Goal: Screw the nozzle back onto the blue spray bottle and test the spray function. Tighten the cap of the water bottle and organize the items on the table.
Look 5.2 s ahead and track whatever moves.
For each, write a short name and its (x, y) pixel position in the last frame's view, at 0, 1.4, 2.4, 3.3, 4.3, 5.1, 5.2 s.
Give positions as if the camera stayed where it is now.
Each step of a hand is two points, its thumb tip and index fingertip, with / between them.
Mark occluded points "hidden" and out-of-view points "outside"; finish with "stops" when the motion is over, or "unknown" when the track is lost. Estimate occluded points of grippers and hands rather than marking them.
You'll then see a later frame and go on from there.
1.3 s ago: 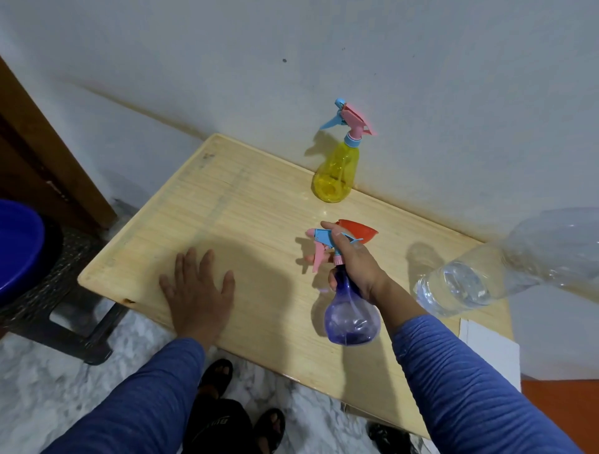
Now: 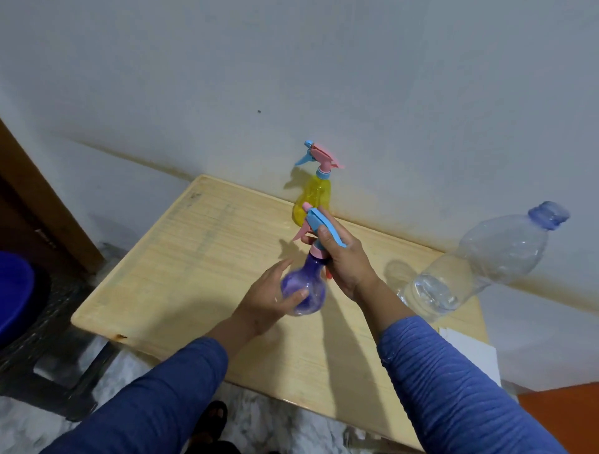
blue-purple spray bottle: (310, 273) (266, 187) stops
clear plastic water bottle: (482, 260) (482, 260) (482, 260) (482, 260) (481, 272) (490, 274) (488, 273)
blue bottle cap: hidden hidden (422, 348) (422, 348) (422, 348) (477, 302) (510, 273)
left hand: (308, 291)/(295, 259) (269, 203)/(260, 183) (262, 210)/(258, 195) (295, 245)/(284, 232) (543, 273)/(489, 202) (542, 270)/(517, 213) (539, 270)/(512, 213)
right hand: (318, 227)/(313, 211) (264, 199)/(276, 183) (268, 204)/(281, 192) (358, 263)/(370, 264) (435, 363)/(441, 334) (478, 304)/(482, 296) (515, 276)/(516, 267)

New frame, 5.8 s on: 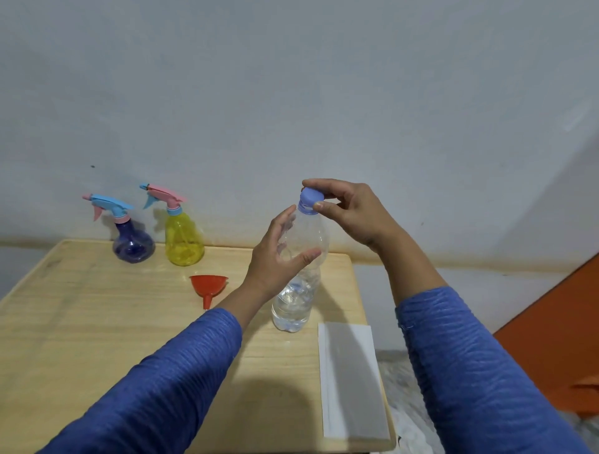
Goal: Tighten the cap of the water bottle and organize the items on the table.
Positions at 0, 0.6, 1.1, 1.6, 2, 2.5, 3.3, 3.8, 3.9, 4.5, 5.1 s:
clear plastic water bottle: (301, 264) (300, 265) (300, 266) (301, 266) (301, 264) (302, 257) (297, 222) (289, 199) (288, 198) (281, 203) (281, 203)
blue bottle cap: (312, 198) (307, 199) (309, 202) (308, 201) (312, 202) (314, 203) (304, 162) (295, 148) (293, 147) (287, 149) (287, 149)
red plastic funnel: (208, 286) (208, 286) (208, 286) (208, 286) (208, 286) (208, 286) (218, 259) (240, 253) (239, 255) stops
left hand: (324, 250)/(296, 207) (320, 250)/(296, 207) (320, 252)/(296, 209) (320, 251)/(295, 208) (314, 263)/(286, 214) (237, 295)/(202, 274) (234, 259)/(206, 245) (248, 255)/(231, 238) (248, 255)/(231, 240) (235, 248)/(218, 240) (307, 304)/(312, 293)
right hand: (313, 204)/(304, 184) (301, 203)/(305, 182) (300, 206)/(301, 181) (293, 202)/(302, 183) (300, 210)/(315, 184) (271, 294)/(325, 246) (270, 263)/(312, 226) (265, 233)/(302, 206) (264, 231)/(301, 204) (286, 266)/(303, 253) (347, 324)/(357, 329)

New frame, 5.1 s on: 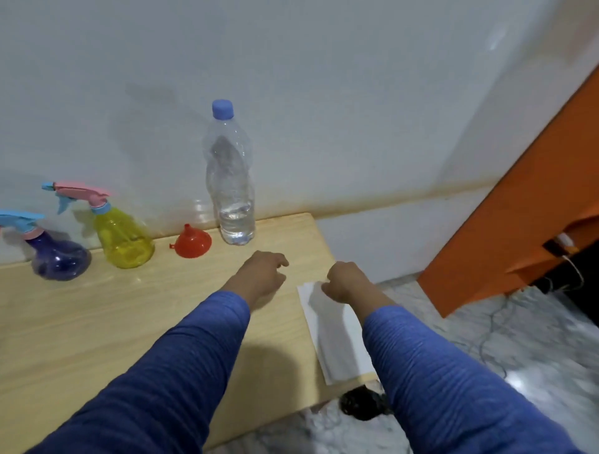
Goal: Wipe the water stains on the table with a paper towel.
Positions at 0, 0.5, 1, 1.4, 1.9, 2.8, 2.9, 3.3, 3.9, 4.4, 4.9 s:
white paper towel: (337, 331) (337, 331) (337, 331) (337, 331) (335, 321) (329, 282) (309, 265) (225, 280) (226, 296) (187, 295) (73, 327)
left hand: (283, 272)/(285, 260) (321, 335)/(331, 327) (320, 337)/(325, 331) (321, 332)/(322, 335) (321, 337)/(322, 335) (304, 268)/(307, 272) (280, 249)/(282, 251) (200, 284)/(196, 293) (211, 296)/(202, 273) (166, 295)/(158, 272) (19, 341)/(13, 314)
right hand: (326, 281)/(335, 283) (325, 357)/(334, 342) (339, 358)/(336, 360) (338, 358)/(336, 359) (330, 359)/(335, 358) (349, 282)/(351, 286) (330, 265)/(332, 268) (255, 286)/(253, 290) (227, 295)/(238, 269) (173, 291)/(183, 272) (42, 330)/(58, 300)

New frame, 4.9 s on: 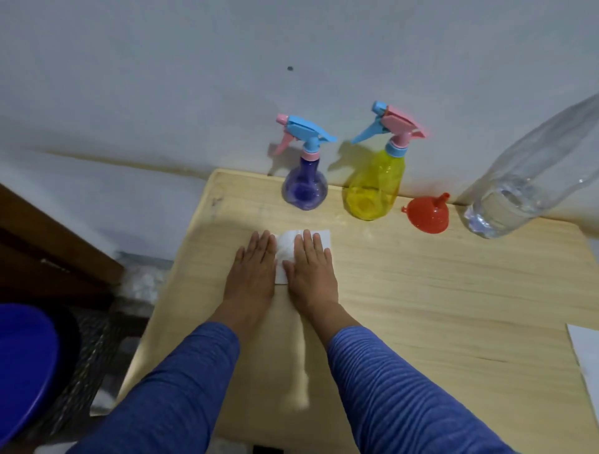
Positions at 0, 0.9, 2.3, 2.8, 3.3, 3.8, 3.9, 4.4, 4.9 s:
white paper towel: (288, 255) (343, 318) (423, 410) (246, 401) (272, 436) outside outside outside outside
left hand: (271, 258)/(268, 229) (330, 328)/(330, 291) (393, 433)/(390, 397) (218, 424)/(226, 380) (249, 435)/(256, 429) outside/(489, 453) outside outside outside
right hand: (290, 256)/(302, 230) (358, 335)/(349, 304) (436, 440)/(427, 410) (246, 441)/(256, 400) (304, 451)/(286, 425) outside outside outside outside

